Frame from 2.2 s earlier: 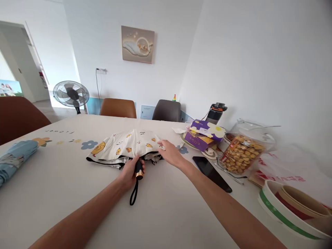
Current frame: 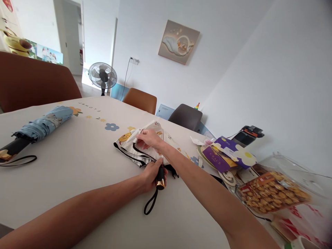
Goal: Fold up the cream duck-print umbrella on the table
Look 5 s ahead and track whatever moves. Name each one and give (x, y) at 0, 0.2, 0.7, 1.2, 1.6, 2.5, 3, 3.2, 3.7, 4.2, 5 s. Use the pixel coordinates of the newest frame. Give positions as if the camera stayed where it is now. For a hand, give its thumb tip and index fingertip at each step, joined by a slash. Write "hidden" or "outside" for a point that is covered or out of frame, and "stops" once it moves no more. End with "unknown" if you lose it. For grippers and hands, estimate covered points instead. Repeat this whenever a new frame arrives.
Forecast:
cream duck-print umbrella: (151, 150) (151, 150) (157, 150) (159, 151) (160, 152) (154, 153) (152, 151) (152, 151) (152, 150) (151, 149) (161, 154)
left hand: (162, 157)/(163, 166) (161, 156)/(164, 166) (159, 156)/(163, 167) (159, 157)/(163, 167) (160, 157)/(163, 167) (160, 157)/(163, 165) (160, 158)/(164, 166) (160, 157)/(164, 165) (164, 162)/(166, 167) (166, 158)/(165, 168) (167, 168)/(167, 174)
right hand: (138, 135)/(140, 138) (149, 125)/(149, 129) (173, 133)/(171, 136) (193, 161)/(192, 165) (193, 156)/(194, 159) (158, 125)/(160, 128) (171, 169)/(174, 165) (173, 158)/(173, 162) (163, 152)/(167, 157) (161, 150)/(162, 154) (161, 135)/(161, 135)

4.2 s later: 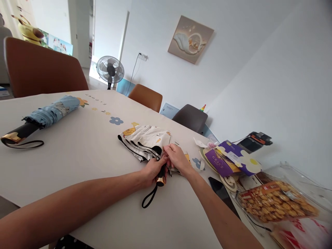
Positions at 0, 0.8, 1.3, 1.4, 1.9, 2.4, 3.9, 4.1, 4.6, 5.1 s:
cream duck-print umbrella: (154, 146) (163, 152) (156, 150) (156, 150) (159, 153) (158, 154) (163, 152) stops
left hand: (168, 156)/(167, 166) (169, 166)/(168, 171) (169, 166)/(167, 170) (170, 165)/(167, 168) (168, 164)/(166, 166) (170, 163)/(167, 168) (168, 162)/(166, 166) (167, 162)/(165, 168) (166, 160)/(163, 164) (166, 160)/(164, 164)
right hand: (164, 147)/(164, 152) (164, 133)/(164, 133) (155, 131)/(157, 132) (153, 135)/(155, 134) (153, 134)/(158, 139) (142, 137)/(142, 141) (181, 139)/(177, 141) (191, 165)/(188, 161) (188, 172)/(189, 173) (185, 170)/(185, 164)

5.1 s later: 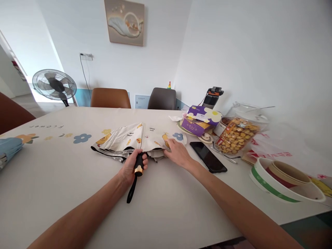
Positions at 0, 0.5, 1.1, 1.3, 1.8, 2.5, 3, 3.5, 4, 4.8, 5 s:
cream duck-print umbrella: (137, 143) (138, 143) (131, 144) (131, 146) (136, 142) (134, 141) (138, 139) (141, 137) (147, 134) (135, 135) (139, 136)
left hand: (143, 150)/(143, 155) (143, 149)/(143, 154) (146, 150)/(147, 154) (146, 147)/(147, 154) (145, 148)/(146, 155) (143, 149)/(145, 156) (137, 145)/(137, 150) (139, 146)/(144, 148) (145, 145)/(152, 153) (143, 147)/(144, 151) (143, 147)/(144, 151)
right hand: (165, 149)/(164, 144) (173, 137)/(167, 133) (126, 122)/(125, 123) (120, 135)/(119, 136) (140, 120)/(136, 121) (131, 123)/(130, 122) (162, 149)/(159, 157) unknown

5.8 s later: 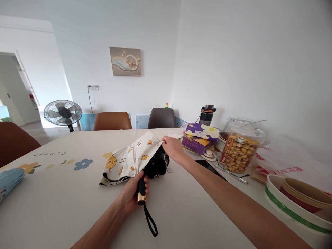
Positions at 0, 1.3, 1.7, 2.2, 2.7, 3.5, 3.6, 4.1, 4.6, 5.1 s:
cream duck-print umbrella: (140, 159) (134, 165) (132, 164) (133, 163) (134, 163) (133, 164) (133, 163) (129, 164) (128, 167) (130, 160)
right hand: (166, 143)/(162, 144) (153, 168)/(151, 170) (147, 161)/(145, 163) (149, 170)/(145, 169) (151, 167)/(146, 166) (151, 164)/(149, 159) (148, 163)/(147, 159) (101, 147)/(101, 149) (108, 156)/(107, 156) (109, 159)/(105, 161)

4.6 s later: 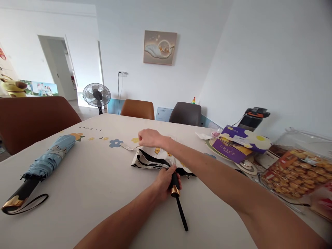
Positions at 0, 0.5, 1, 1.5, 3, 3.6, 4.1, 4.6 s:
left hand: (175, 165)/(178, 175) (177, 170)/(179, 173) (175, 164)/(178, 173) (170, 159)/(180, 170) (170, 163)/(171, 166) (171, 165)/(173, 168) (174, 167)/(175, 169) (170, 165)/(172, 164)
right hand: (142, 142)/(141, 142) (142, 146)/(138, 146) (162, 143)/(156, 143) (173, 156)/(166, 155) (188, 149)/(189, 152) (162, 128)/(167, 134) (152, 137)/(155, 142) (157, 134)/(156, 138)

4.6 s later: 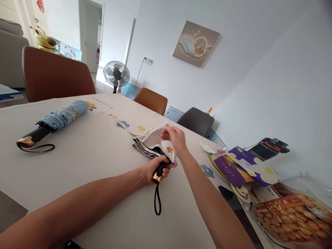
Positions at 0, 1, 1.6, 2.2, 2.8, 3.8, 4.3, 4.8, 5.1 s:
cream duck-print umbrella: (159, 147) (160, 149) (161, 152) (157, 152) (163, 152) (170, 150) stops
left hand: (169, 161)/(171, 161) (174, 162)/(173, 169) (174, 168)/(173, 171) (173, 167)/(173, 169) (171, 167)/(169, 168) (170, 167)/(170, 169) (171, 165)/(170, 167) (171, 162)/(170, 167) (172, 163)/(172, 168)
right hand: (168, 128)/(165, 132) (178, 167)/(168, 153) (166, 141)/(163, 139) (155, 142)/(155, 137) (193, 149)/(191, 147) (205, 164)/(197, 156) (204, 160)/(200, 153) (192, 149)/(191, 144) (188, 149)/(187, 141)

